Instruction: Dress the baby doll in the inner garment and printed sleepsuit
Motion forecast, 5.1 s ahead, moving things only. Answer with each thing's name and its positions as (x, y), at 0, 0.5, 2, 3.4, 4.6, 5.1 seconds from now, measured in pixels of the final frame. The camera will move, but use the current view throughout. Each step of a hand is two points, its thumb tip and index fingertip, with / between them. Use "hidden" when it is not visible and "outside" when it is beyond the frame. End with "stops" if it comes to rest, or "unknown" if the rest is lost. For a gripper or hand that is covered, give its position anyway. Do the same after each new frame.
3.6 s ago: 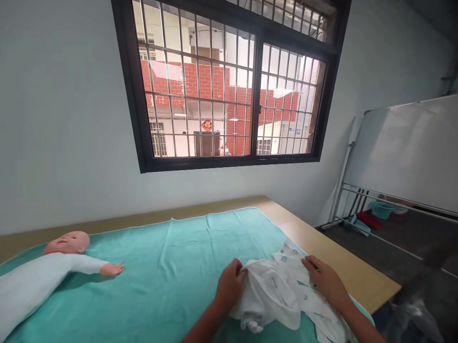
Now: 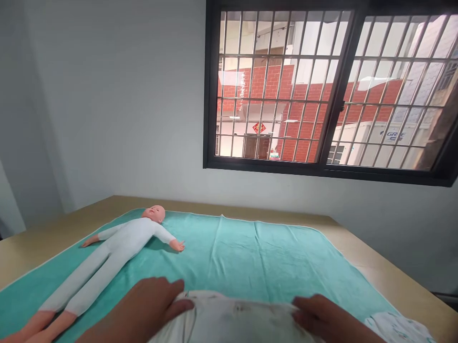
baby doll: (125, 243) (125, 243) (125, 243) (134, 237) (240, 275) (238, 269)
white printed baby shirt: (233, 321) (238, 267) (240, 286) (213, 269) (217, 285) (213, 281)
left hand: (191, 298)/(173, 306) (212, 242)/(208, 245) (236, 273)/(239, 264) (114, 236)/(121, 227) (198, 251)/(201, 250) (198, 251)/(199, 253)

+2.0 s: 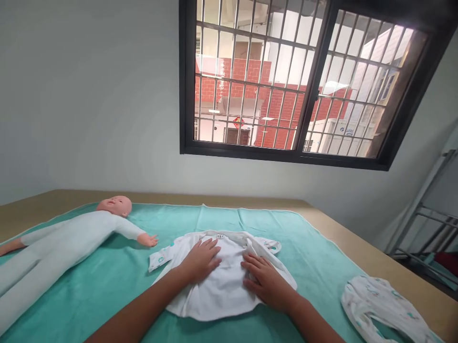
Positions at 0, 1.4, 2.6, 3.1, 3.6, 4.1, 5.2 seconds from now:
baby doll: (68, 243) (87, 236) (224, 262) (223, 256) (229, 261) (233, 260) (235, 259)
white printed baby shirt: (225, 274) (193, 259) (198, 279) (192, 274) (194, 279) (196, 279) (199, 273)
left hand: (220, 262)/(223, 251) (34, 233)/(52, 222) (174, 243)/(177, 242) (173, 243)/(175, 246) (172, 242)/(172, 245) (188, 244)/(187, 245) (210, 264)/(211, 249)
right hand: (246, 283)/(239, 266) (119, 207)/(130, 208) (202, 243)/(202, 235) (195, 237)/(194, 231) (197, 236)/(195, 230) (198, 242)/(197, 241) (204, 244)/(203, 243)

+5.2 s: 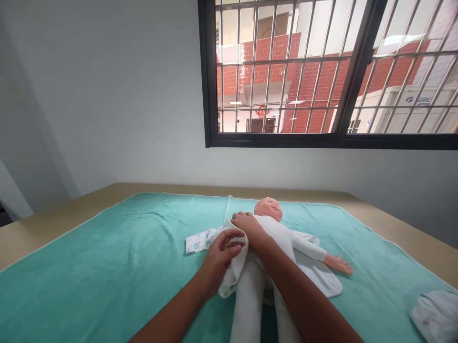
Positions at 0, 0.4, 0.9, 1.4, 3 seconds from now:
baby doll: (266, 250) (268, 252) (265, 249) (263, 246) (246, 250)
white printed baby shirt: (233, 257) (226, 243) (240, 262) (241, 261) (227, 244)
left hand: (243, 251)/(243, 237) (248, 256)/(254, 251) (232, 245)/(233, 231) (239, 235)/(236, 233) (261, 245)/(256, 256)
right hand: (234, 232)/(233, 231) (234, 228)/(233, 228) (275, 218)/(273, 223) (275, 231)/(285, 226) (259, 246)/(264, 228)

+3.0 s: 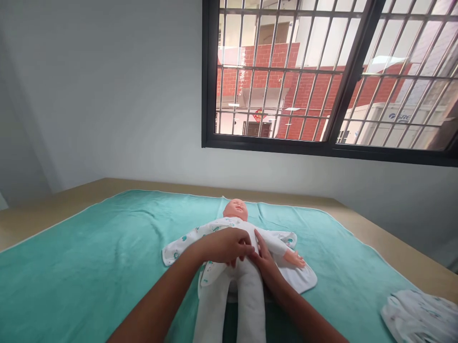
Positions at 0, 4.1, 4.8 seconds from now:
white printed baby shirt: (218, 243) (257, 249) (257, 249)
left hand: (251, 245)/(245, 256) (252, 274)/(246, 247) (288, 261)/(285, 244)
right hand: (249, 245)/(255, 229) (256, 243)/(258, 230) (305, 233)/(302, 234)

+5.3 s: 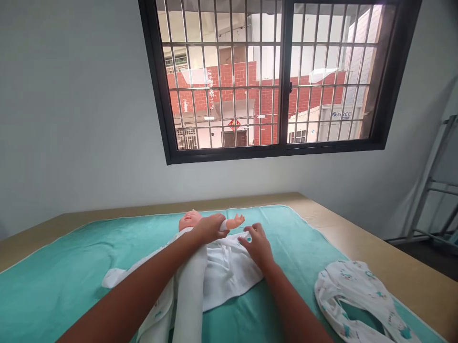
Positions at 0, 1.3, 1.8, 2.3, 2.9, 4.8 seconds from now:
baby doll: (190, 262) (189, 262) (185, 261) (180, 260) stops
white printed baby shirt: (218, 269) (222, 260) (206, 259) (187, 258) (181, 266) (173, 254)
white printed baby pants: (356, 297) (356, 297) (356, 297) (356, 297) (356, 297) (198, 293)
left hand: (227, 230)/(221, 228) (227, 245)/(217, 242) unknown
right hand: (240, 240)/(243, 234) (252, 222)/(244, 229) (208, 260)/(204, 236) (198, 262)/(206, 263) outside (208, 303)/(213, 301)

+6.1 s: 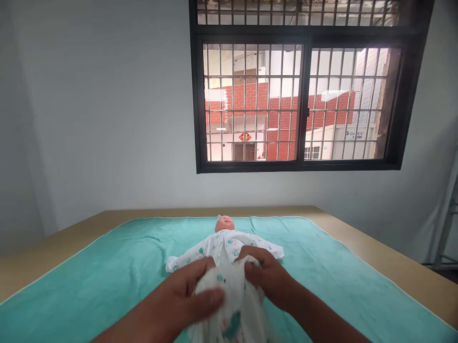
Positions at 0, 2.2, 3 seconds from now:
white printed baby pants: (233, 303) (245, 294) (240, 297)
right hand: (242, 269)/(240, 280) (248, 285)/(237, 274) (246, 295)/(232, 281)

